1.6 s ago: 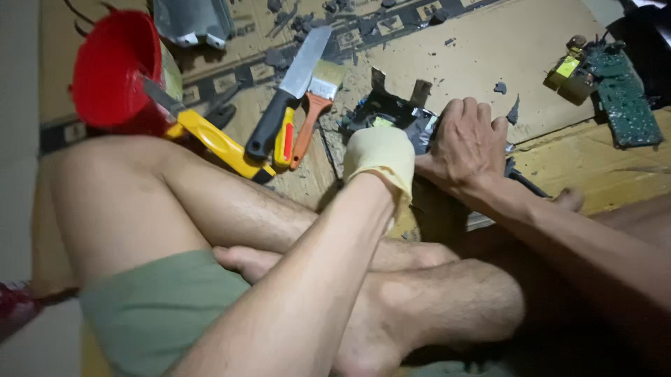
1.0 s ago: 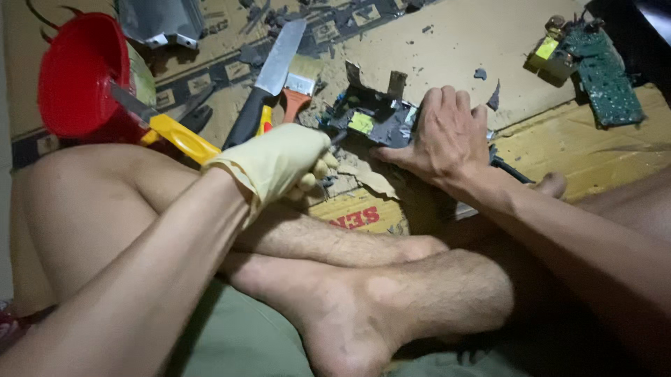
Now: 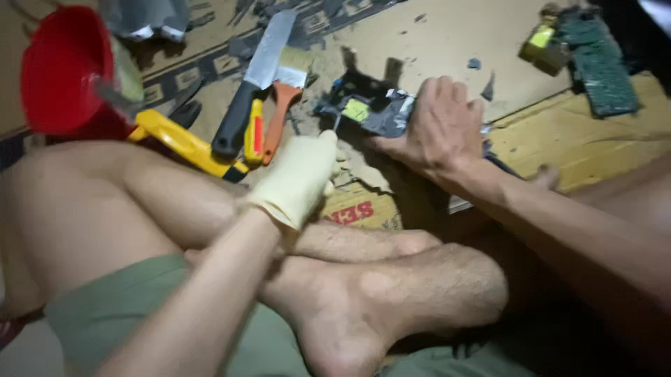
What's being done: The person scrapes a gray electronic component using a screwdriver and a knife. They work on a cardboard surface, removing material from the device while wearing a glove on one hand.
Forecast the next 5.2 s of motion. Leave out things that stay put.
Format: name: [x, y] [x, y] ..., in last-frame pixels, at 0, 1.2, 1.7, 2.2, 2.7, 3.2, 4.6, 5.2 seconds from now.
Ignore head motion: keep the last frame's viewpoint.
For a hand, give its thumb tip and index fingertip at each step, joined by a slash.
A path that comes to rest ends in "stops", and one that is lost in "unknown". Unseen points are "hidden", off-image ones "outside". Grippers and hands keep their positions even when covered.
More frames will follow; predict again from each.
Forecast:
screwdriver: [335, 128] [331, 124] [331, 119] [331, 121] [332, 123] [308, 119] [304, 130] [326, 121]
left hand: [336, 155]/[330, 168] [331, 125]/[319, 146] [329, 130]/[325, 154] [307, 121]/[323, 146] [333, 129]/[322, 148] [302, 126]/[305, 145] [300, 140]/[297, 126] [326, 132]/[336, 151]

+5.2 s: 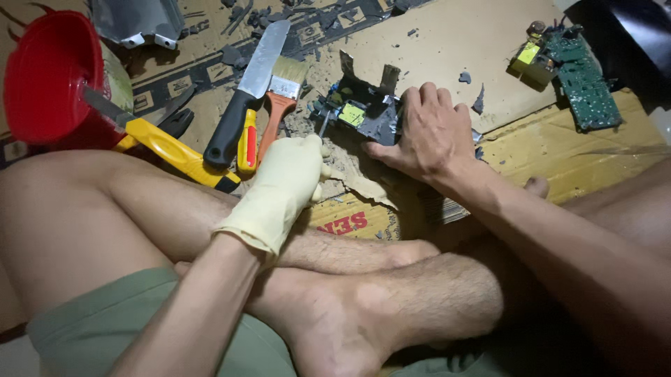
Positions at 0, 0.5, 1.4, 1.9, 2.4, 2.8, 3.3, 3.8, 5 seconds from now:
screwdriver: [321, 131] [330, 131] [327, 130] [335, 132] [344, 135] [335, 138] [324, 132] hidden [340, 126]
left hand: [321, 142]/[331, 161] [320, 166]/[322, 171] [313, 196]/[314, 169] [353, 160]/[345, 141] [414, 186]/[402, 174] [364, 158]/[360, 155] [323, 145]/[327, 146] [346, 129]/[347, 138] [394, 161]/[389, 173]
right hand: [366, 149]/[412, 108] [368, 150]/[412, 110] [364, 151]/[411, 112] [369, 151]/[413, 114] [384, 152]/[413, 113] [366, 149]/[416, 111] [368, 152]/[412, 113] stops

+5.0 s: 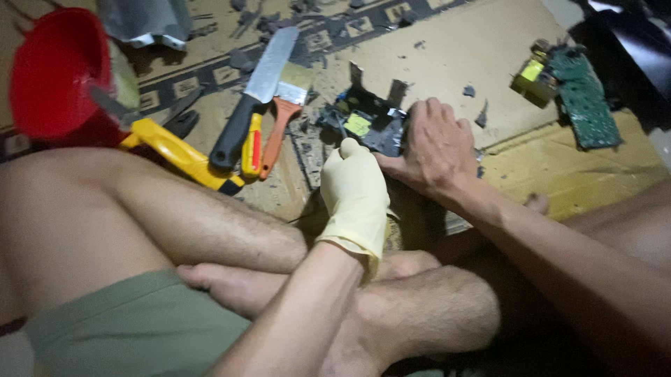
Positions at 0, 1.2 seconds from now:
left hand: [396, 171]/[390, 182] [321, 112]/[321, 115]

